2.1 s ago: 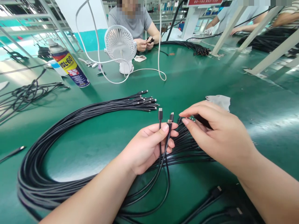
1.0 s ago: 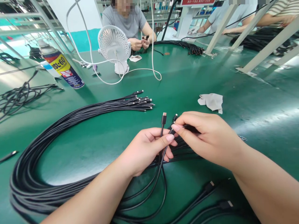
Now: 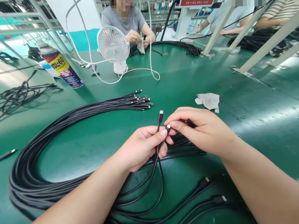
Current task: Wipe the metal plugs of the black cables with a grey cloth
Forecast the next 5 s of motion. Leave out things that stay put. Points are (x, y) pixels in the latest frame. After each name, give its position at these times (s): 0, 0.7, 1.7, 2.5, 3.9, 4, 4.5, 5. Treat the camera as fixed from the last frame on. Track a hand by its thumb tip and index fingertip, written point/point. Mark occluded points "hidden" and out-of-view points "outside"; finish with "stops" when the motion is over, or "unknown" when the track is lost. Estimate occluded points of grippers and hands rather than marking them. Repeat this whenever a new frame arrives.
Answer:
small thin black pick tool: (190, 123) (192, 117) hidden hidden hidden hidden (182, 123) (185, 123)
left hand: (173, 130)/(175, 137) (172, 130)/(175, 133) (168, 127)/(174, 132) (171, 128)/(173, 133) (168, 127)/(172, 130) (167, 126)/(171, 130) (165, 126)/(172, 130) (164, 126)/(172, 130)
right hand: (170, 123)/(167, 130) (176, 114)/(178, 121) (177, 124)/(167, 124) (177, 125)/(166, 124) (183, 124)/(169, 122) (183, 124)/(169, 121) (173, 123)/(170, 127) (176, 121)/(169, 123)

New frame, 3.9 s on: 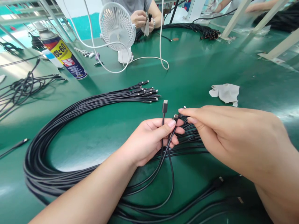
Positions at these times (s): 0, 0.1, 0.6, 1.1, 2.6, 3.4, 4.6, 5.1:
small bunch of black cables with metal plugs: (167, 148) (167, 147) (165, 147) (164, 147) (167, 149) (168, 151) (167, 154) (168, 152)
small thin black pick tool: hidden hidden (197, 116) (201, 116) (200, 116) (204, 118) (208, 117) (204, 116)
left hand: (181, 121)/(185, 124) (180, 120)/(184, 124) (177, 119)/(185, 124) (176, 119)/(185, 124) (178, 122)/(185, 126) (192, 132)/(172, 130) (196, 135)/(174, 131) (192, 133)/(182, 133)
right hand: (200, 118)/(181, 115) (199, 117)/(181, 114) (187, 117)/(183, 120) (190, 114)/(182, 116) (184, 116)/(182, 120) (183, 114)/(177, 118) (187, 113)/(189, 122) (187, 114)/(186, 120)

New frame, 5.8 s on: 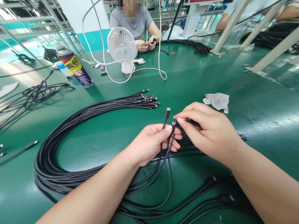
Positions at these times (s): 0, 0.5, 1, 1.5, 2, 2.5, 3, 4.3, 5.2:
small thin black pick tool: hidden hidden (199, 122) (189, 121) (191, 120) (206, 120) (207, 118) (201, 125) (193, 122)
right hand: (183, 120)/(175, 121) (185, 116)/(177, 115) (178, 113)/(180, 122) (173, 120)/(176, 131) (174, 119)/(174, 128) (183, 118)/(184, 124) (186, 113)/(182, 108) (179, 117)/(182, 123) (174, 120)/(178, 129)

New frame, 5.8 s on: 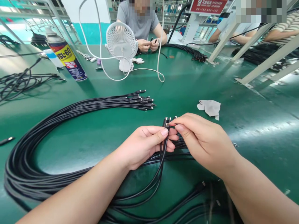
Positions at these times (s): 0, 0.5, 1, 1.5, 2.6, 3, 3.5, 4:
small thin black pick tool: hidden hidden hidden hidden hidden (174, 129) (181, 127) (179, 122)
left hand: (174, 131)/(179, 135) (176, 133)/(177, 139) (176, 134)/(173, 142) (175, 133)/(174, 142) (175, 132)/(173, 145) (172, 130)/(177, 137) (171, 130)/(178, 136) (167, 123)/(172, 128)
right hand: (179, 125)/(171, 131) (181, 129)/(169, 131) (180, 127)/(170, 129) (180, 128)/(169, 126) stops

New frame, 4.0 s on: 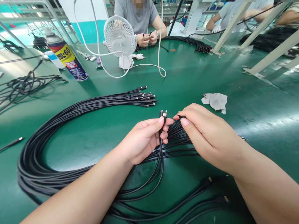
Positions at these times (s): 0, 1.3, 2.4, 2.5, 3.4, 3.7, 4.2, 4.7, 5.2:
small bunch of black cables with metal plugs: (161, 148) (164, 150) (165, 151) (164, 151) (165, 152) (166, 153) (167, 154) (172, 159) (170, 156)
small thin black pick tool: (182, 117) (192, 124) (197, 123) (203, 119) (194, 126) (194, 125) (196, 124) (197, 125) hidden
left hand: (169, 118)/(175, 123) (173, 122)/(176, 133) (176, 122)/(181, 128) (176, 122)/(180, 128) (182, 129)/(176, 135) (180, 126)/(179, 134) (182, 127)/(178, 141) (182, 131)/(182, 149) (183, 132)/(183, 140)
right hand: (184, 121)/(172, 122) (178, 123)/(174, 127) (183, 117)/(180, 123) (188, 116)/(178, 113) (180, 121)/(176, 127) (185, 116)/(181, 121) (176, 120)/(169, 125) (177, 123)/(176, 131) (181, 116)/(183, 126)

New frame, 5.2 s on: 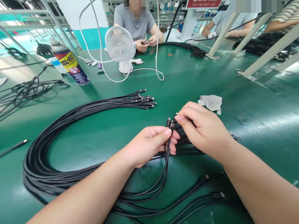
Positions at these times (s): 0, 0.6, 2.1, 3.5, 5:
left hand: (179, 130)/(180, 139) (180, 134)/(184, 147) (175, 126)/(179, 133) (175, 126)/(177, 134) (179, 130)/(179, 139)
right hand: (177, 116)/(179, 126) (181, 121)/(182, 125) (181, 124)/(174, 127) (181, 124)/(170, 120) (174, 121)/(174, 129)

